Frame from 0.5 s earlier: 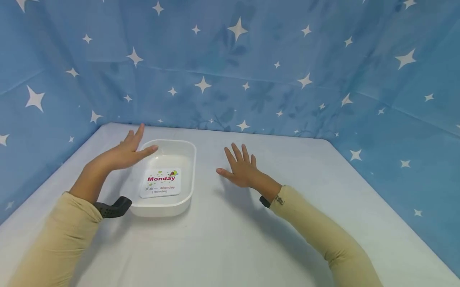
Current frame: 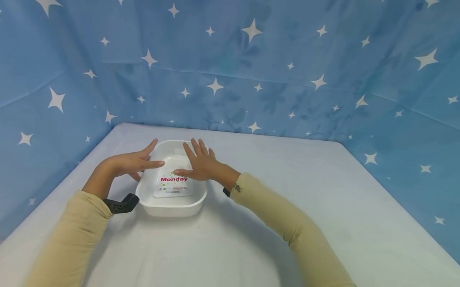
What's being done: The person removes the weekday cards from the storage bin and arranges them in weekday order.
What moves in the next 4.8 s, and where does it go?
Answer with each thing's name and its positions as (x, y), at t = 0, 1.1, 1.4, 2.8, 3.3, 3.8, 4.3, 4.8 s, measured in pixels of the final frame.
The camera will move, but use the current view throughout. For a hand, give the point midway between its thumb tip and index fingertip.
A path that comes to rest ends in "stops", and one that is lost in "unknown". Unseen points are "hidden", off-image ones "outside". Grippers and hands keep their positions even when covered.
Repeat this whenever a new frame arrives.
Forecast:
Monday flashcard: (174, 183) (174, 181) (171, 178) (230, 158) (232, 165) (232, 170) stops
right hand: (184, 157) (179, 181) (177, 179) (235, 162) (238, 170) (236, 175) stops

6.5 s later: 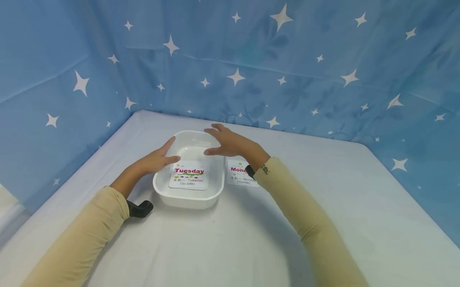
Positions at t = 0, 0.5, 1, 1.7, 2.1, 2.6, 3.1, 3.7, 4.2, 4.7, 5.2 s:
Tuesday flashcard: (189, 175) (188, 174) (188, 175) (185, 178) (187, 176) (188, 171) (196, 166) (216, 160) (245, 154) (277, 169) (280, 173)
right hand: (209, 143) (195, 173) (194, 174) (190, 180) (191, 176) (193, 172) (202, 166) (222, 164) (251, 162) (282, 173) (286, 180)

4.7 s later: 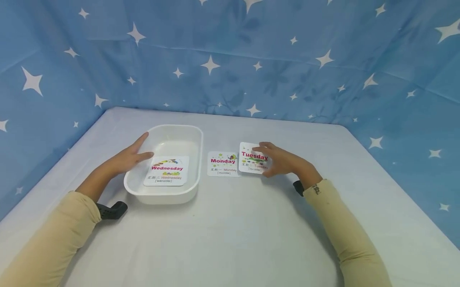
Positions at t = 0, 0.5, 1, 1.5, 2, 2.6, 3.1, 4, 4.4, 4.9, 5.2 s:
Tuesday flashcard: (255, 158) (258, 162) (258, 165) stops
right hand: (261, 162) (266, 168) (266, 171) (266, 172) (266, 170) (258, 164) (227, 152) (171, 158) (170, 169) stops

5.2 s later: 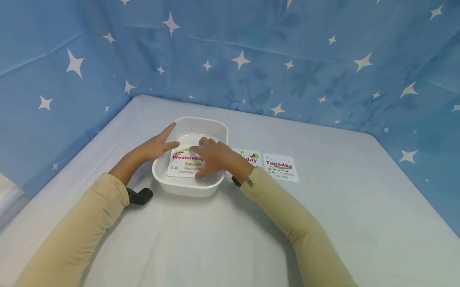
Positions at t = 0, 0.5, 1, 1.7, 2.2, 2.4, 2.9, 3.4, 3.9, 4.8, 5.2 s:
Wednesday flashcard: (188, 161) (187, 161) (192, 150) (239, 135) (303, 157) (311, 163) (315, 169) stops
right hand: (195, 163) (193, 164) (200, 155) (250, 141) (311, 159) (320, 167) (325, 174) stops

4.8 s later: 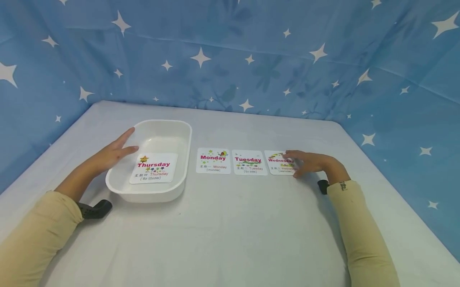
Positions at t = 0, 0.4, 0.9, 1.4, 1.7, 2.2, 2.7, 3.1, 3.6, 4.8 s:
Thursday flashcard: (154, 168) (154, 168) (154, 168) (154, 168) (154, 168) (153, 168) (154, 168) (150, 177) stops
right hand: (292, 167) (291, 164) (278, 153) (216, 140) (171, 138) (160, 164) (162, 166) (157, 171) (157, 176) (154, 179)

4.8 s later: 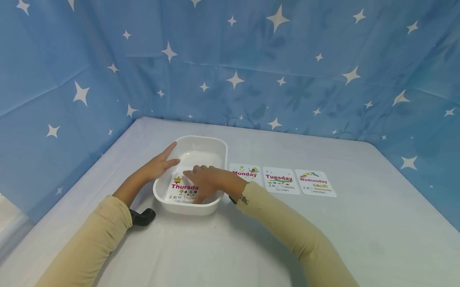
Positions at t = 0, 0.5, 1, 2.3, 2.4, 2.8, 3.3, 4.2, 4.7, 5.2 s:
Thursday flashcard: (185, 190) (186, 189) (186, 178) (253, 193) (254, 197) (249, 207) (247, 208) hidden hidden hidden
right hand: (190, 190) (188, 194) (189, 184) (259, 202) (260, 206) (256, 212) (254, 217) unknown

